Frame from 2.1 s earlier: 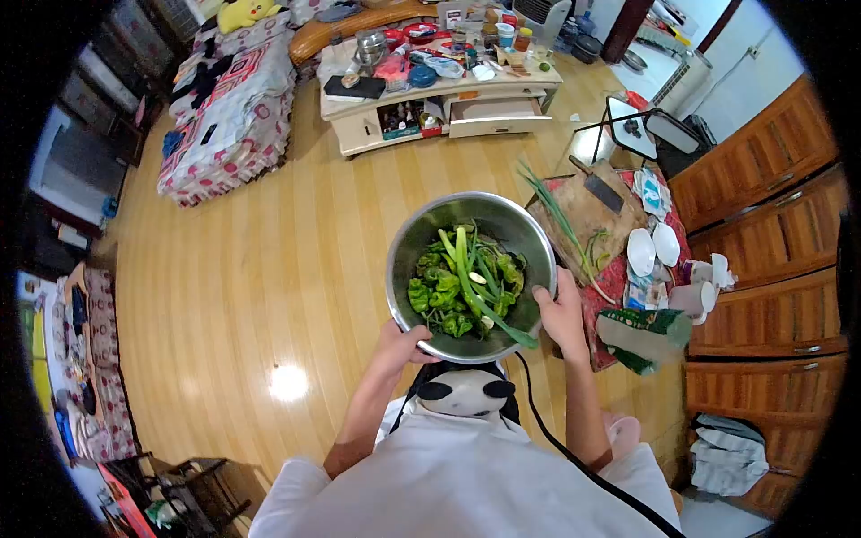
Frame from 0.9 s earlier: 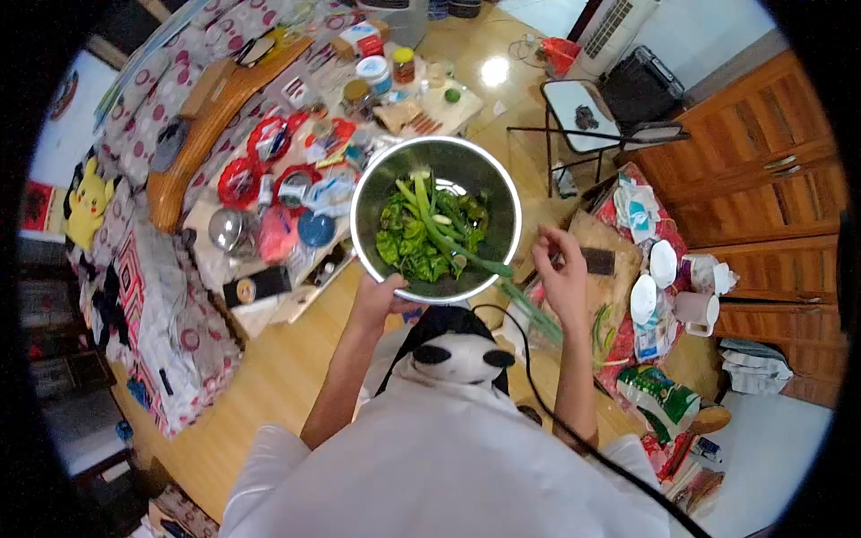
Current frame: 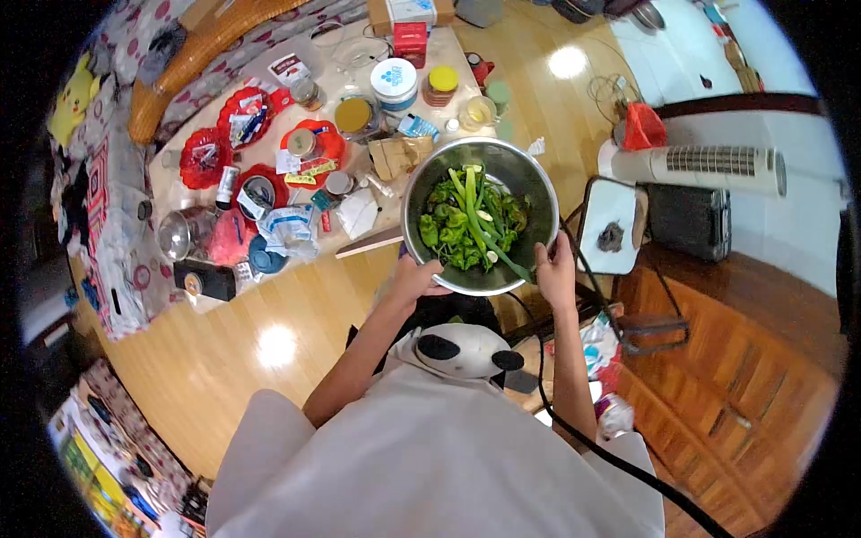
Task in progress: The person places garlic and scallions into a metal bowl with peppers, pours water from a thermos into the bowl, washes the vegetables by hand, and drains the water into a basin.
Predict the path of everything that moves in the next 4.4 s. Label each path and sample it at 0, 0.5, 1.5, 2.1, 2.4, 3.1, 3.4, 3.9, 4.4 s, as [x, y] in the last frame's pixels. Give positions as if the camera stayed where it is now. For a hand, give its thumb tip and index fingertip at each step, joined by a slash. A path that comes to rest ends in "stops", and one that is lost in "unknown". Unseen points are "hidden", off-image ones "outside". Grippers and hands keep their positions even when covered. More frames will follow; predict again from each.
metal bowl of vegetables: [480, 217] [466, 207] [469, 187] [481, 184] [474, 180] stops
green thermos cup lid: hidden [500, 131] [500, 131] [500, 131] [500, 131] [500, 131] [500, 131] [502, 135] [525, 143]
left hand: [440, 261]/[441, 249] [464, 251]/[458, 250] [472, 226]/[466, 227] [476, 221]/[468, 219] [462, 210]/[454, 214] [532, 180]/[533, 179] [517, 127]/[497, 138] [509, 129]/[489, 135] [536, 141]/[515, 152]
right hand: [538, 240]/[546, 231] [516, 195]/[519, 183] [508, 169]/[505, 157] [524, 173]/[524, 165] [517, 175]/[516, 168] [527, 128]/[526, 131] [523, 130]/[511, 126] [511, 140]/[493, 132] [529, 130]/[515, 129]

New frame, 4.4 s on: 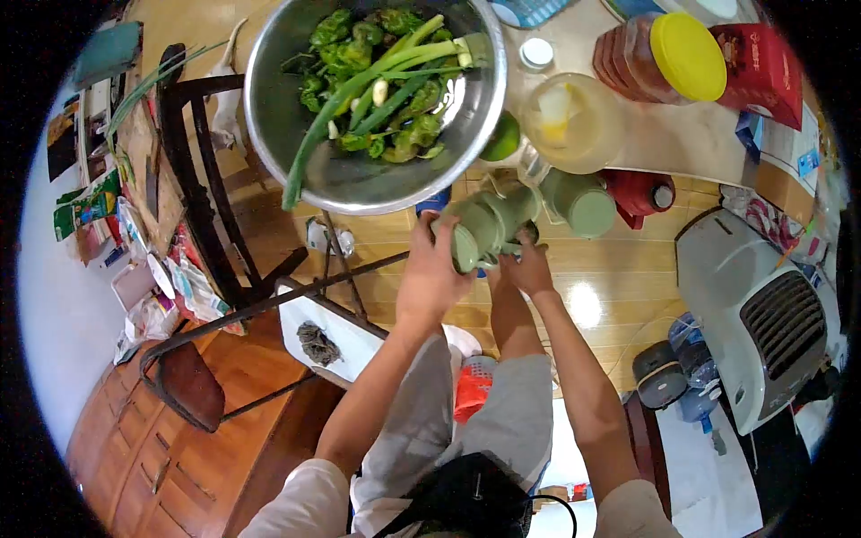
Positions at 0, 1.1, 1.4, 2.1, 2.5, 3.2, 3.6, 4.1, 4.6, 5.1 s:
green thermos: [506, 215] [507, 313] [591, 365] [592, 383] [440, 389] [271, 329] [231, 317] [297, 319] [382, 392] [414, 395]
green thermos cup lid: [470, 238] [731, 270] [695, 152] [683, 150] stops
dark thermos stopper: hidden [484, 288] [484, 288] [534, 299] [503, 275] [346, 139] [353, 144] [495, 106] [613, 255] [606, 264]
left hand: [471, 263]/[452, 209] [683, 330]/[800, 250] [705, 189]/[744, 162] [582, 409]/[638, 371] [383, 398]/[425, 350] [174, 145]/[185, 111] [184, 147]/[194, 116] [148, 108]/[169, 26] [397, 303]/[423, 114] [390, 333]/[426, 155]
right hand: [505, 251]/[514, 226] [513, 375]/[542, 351] [532, 378]/[554, 359] [536, 399]/[558, 383] [488, 404]/[508, 397] [453, 387]/[483, 381] [427, 380]/[467, 380] [432, 395]/[461, 388] [458, 399]/[468, 390] [457, 405]/[485, 383]

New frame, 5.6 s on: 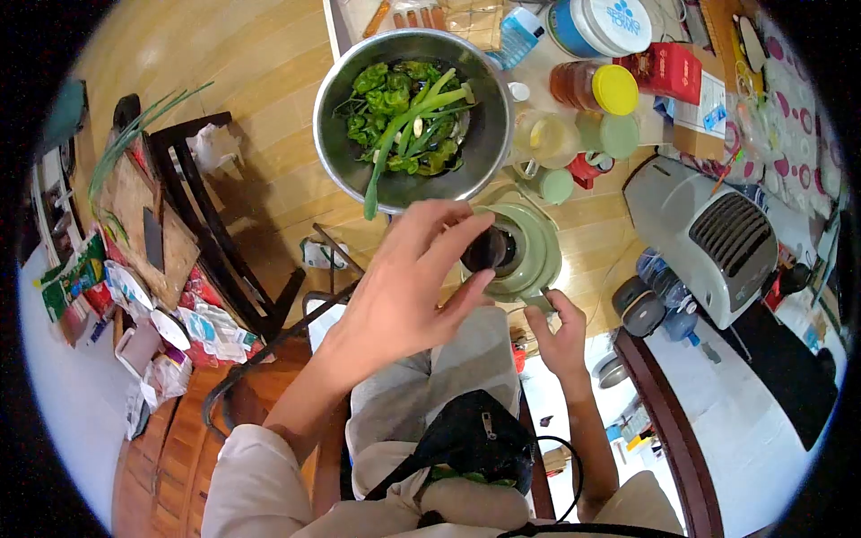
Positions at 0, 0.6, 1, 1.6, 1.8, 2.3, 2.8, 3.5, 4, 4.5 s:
green thermos: [519, 253] [511, 268] [502, 264] [473, 195] [470, 188] stops
dark thermos stopper: [484, 250] [543, 272] [555, 271] [509, 222] [502, 211] hidden hidden hidden [496, 204] [496, 204]
green thermos: [549, 182] [549, 182] [549, 182] [549, 182] [549, 182] [553, 180] [563, 201] [575, 232] [604, 259] [599, 283]
green thermos cup lid: [556, 186] [556, 186] [556, 186] [556, 186] [556, 186] [561, 185] [609, 207] [654, 140] stops
silver-topped thermos stopper: hidden hidden hidden hidden hidden hidden hidden [540, 234] [534, 252] [534, 219]
left hand: [479, 269]/[486, 208] [520, 291]/[548, 259] [545, 291]/[570, 242] [502, 227]/[517, 207] [495, 217]/[509, 199] [559, 211]/[588, 180] [610, 229]/[642, 197] [661, 202]/[679, 194] [597, 264]/[614, 246] [611, 245]/[605, 208]
right hand: [526, 307]/[534, 293] [536, 317]/[543, 308] [533, 308]/[539, 296] [496, 233]/[501, 221] [505, 228]/[510, 215] [544, 203]/[556, 185] [537, 197]/[544, 186] [564, 256]/[570, 244] [584, 288]/[594, 277] [577, 320]/[586, 309]

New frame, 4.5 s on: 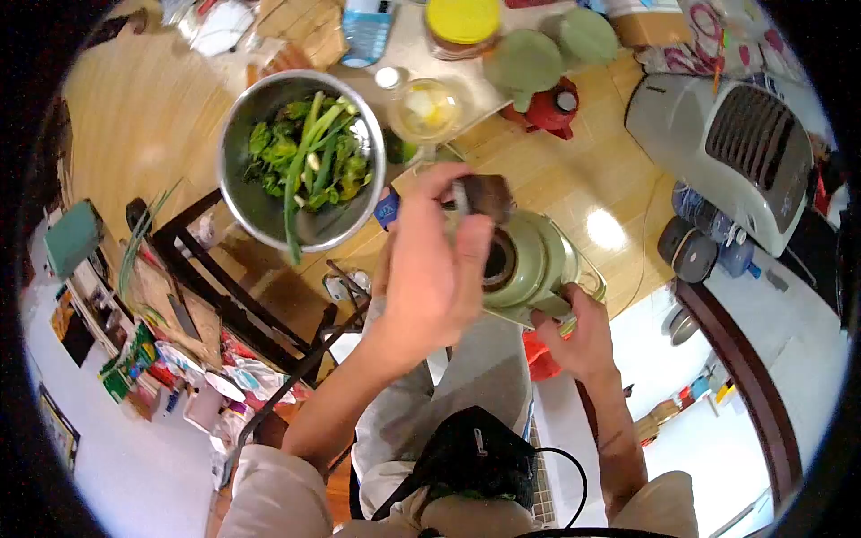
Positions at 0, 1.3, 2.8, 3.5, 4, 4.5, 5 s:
green thermos: [527, 265] [449, 288] [553, 262] [569, 235] [540, 158] [514, 145] [506, 148]
silver-topped thermos stopper: [482, 199] [442, 223] [504, 260] [541, 241] [529, 205] [518, 178] [510, 159]
red thermos: [549, 109] [549, 109] [549, 109] [549, 109] [549, 109] [540, 99] [614, 174]
silver-topped thermos stopper: [566, 101] [566, 101] [566, 101] [566, 101] [566, 101] [566, 101] [608, 162]
left hand: [484, 217]/[458, 170] [327, 266]/[315, 212] [513, 284]/[524, 241] [567, 265]/[582, 201] [544, 183]/[555, 157] [511, 161]/[524, 137] [617, 175]/[629, 153]
right hand: [542, 311]/[557, 293] [455, 339]/[476, 322] [567, 314]/[582, 301] [588, 276]/[596, 260] [557, 186]/[562, 166] [546, 131]/[553, 127] [611, 208]/[614, 201]

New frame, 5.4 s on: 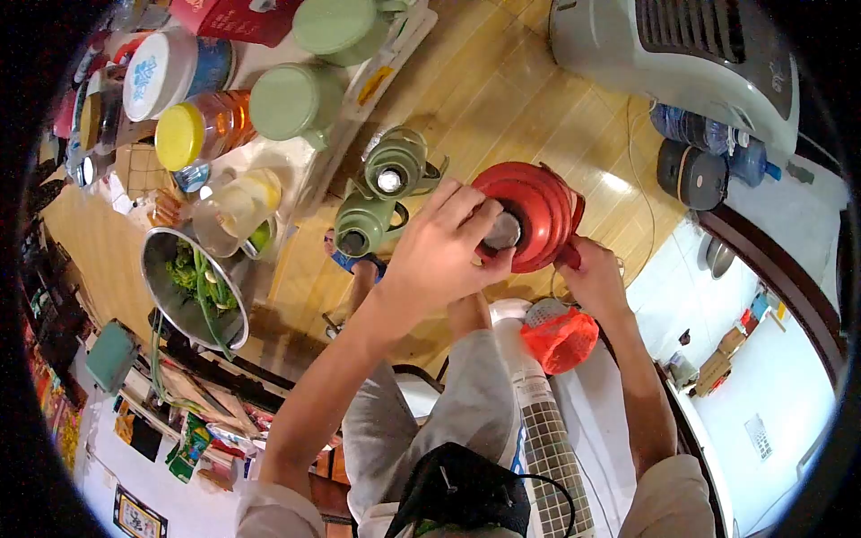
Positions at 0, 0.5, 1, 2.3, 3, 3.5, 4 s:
red thermos: [527, 215] [498, 235] [473, 251] [204, 382] [184, 396] stops
silver-topped thermos stopper: [500, 230] [441, 231] [505, 261] [175, 342] [178, 348] [182, 344] [187, 341]
left hand: [496, 245]/[492, 206] [432, 266]/[408, 208] [498, 300]/[465, 234] [146, 375]/[154, 350] [159, 375]/[164, 355] [160, 372]/[165, 351] [167, 366]/[169, 351]
right hand: [561, 257]/[564, 240] [546, 275]/[548, 253] [539, 314]/[540, 289] [270, 407]/[293, 412] [224, 395]/[256, 414] [221, 390]/[253, 406] [221, 387]/[250, 399]

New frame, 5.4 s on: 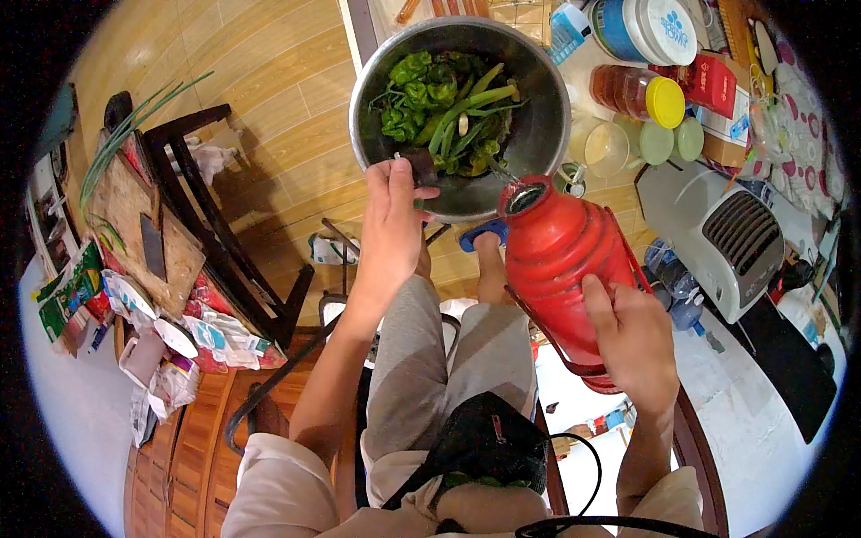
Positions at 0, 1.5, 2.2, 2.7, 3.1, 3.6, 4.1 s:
red thermos: [572, 272] [541, 221] [558, 259] [579, 248] [616, 273] [654, 281] [655, 215]
silver-topped thermos stopper: [416, 168] [365, 167] [380, 158] [528, 195] [624, 268] [670, 289] [656, 223]
left hand: [398, 156]/[410, 160] [341, 162]/[371, 163] [360, 152]/[380, 151] [513, 222]/[528, 162] [603, 280]/[646, 237] [658, 314]/[691, 279] [650, 228]/[668, 218]
right hand: [593, 282]/[602, 314] [580, 214]/[614, 268] [593, 256]/[618, 312] [608, 294]/[614, 320] [637, 320]/[641, 331] [665, 313]/[666, 308] [654, 233]/[657, 226]

